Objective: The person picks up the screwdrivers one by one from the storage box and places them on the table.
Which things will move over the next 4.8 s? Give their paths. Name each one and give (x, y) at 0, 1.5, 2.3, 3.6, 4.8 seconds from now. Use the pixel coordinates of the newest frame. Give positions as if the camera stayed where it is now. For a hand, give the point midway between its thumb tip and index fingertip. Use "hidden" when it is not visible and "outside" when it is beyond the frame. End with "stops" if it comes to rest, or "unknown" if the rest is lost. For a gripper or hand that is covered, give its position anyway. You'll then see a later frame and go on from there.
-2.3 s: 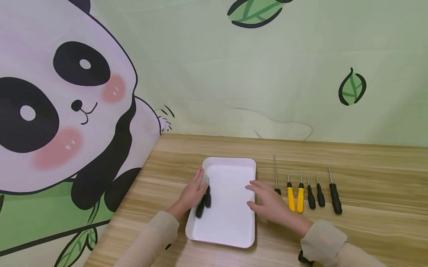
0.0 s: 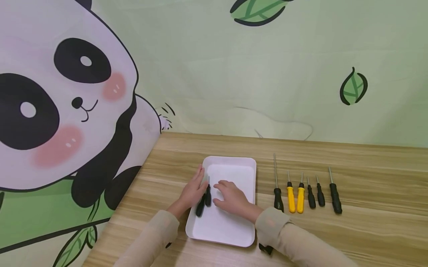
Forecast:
small black screwdriver: (208, 194) (208, 195) (211, 195) (213, 197) (219, 186)
right hand: (212, 188) (204, 194) (206, 195) (214, 197) (218, 185)

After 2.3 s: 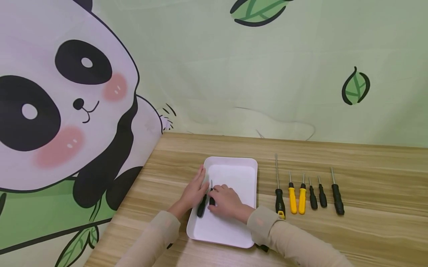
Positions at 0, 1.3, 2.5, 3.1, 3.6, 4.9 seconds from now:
small black screwdriver: (212, 196) (214, 198) (220, 186) (224, 183) (230, 181) (254, 175)
right hand: (207, 196) (215, 197) (219, 186) (222, 182) (227, 180) (249, 176)

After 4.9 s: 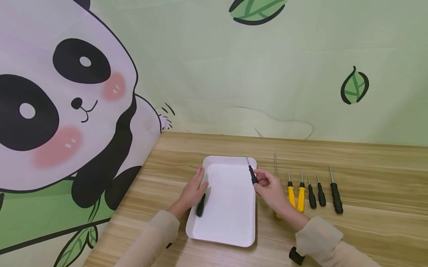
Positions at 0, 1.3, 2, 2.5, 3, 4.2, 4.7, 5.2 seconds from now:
small black screwdriver: (253, 174) (275, 171) (287, 172) (296, 172) (307, 169) (333, 172) (339, 175) hidden
right hand: (248, 175) (268, 171) (279, 171) (288, 170) (298, 168) (318, 169) (324, 172) unknown

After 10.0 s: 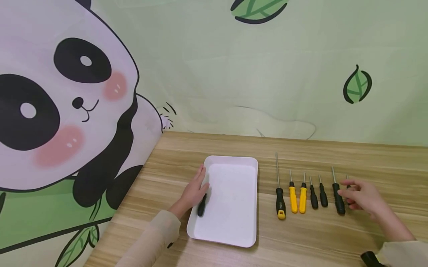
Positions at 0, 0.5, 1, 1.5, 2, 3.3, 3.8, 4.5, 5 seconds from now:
right hand: (326, 182) (321, 180) (311, 179) (302, 179) (291, 179) (270, 181) (259, 181) (246, 183) (239, 183)

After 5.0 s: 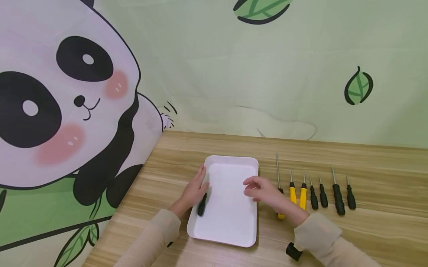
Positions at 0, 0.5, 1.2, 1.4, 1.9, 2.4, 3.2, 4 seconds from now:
right hand: (239, 183) (235, 183) (226, 185) (224, 185) (218, 186) (213, 188) (208, 189) (204, 190)

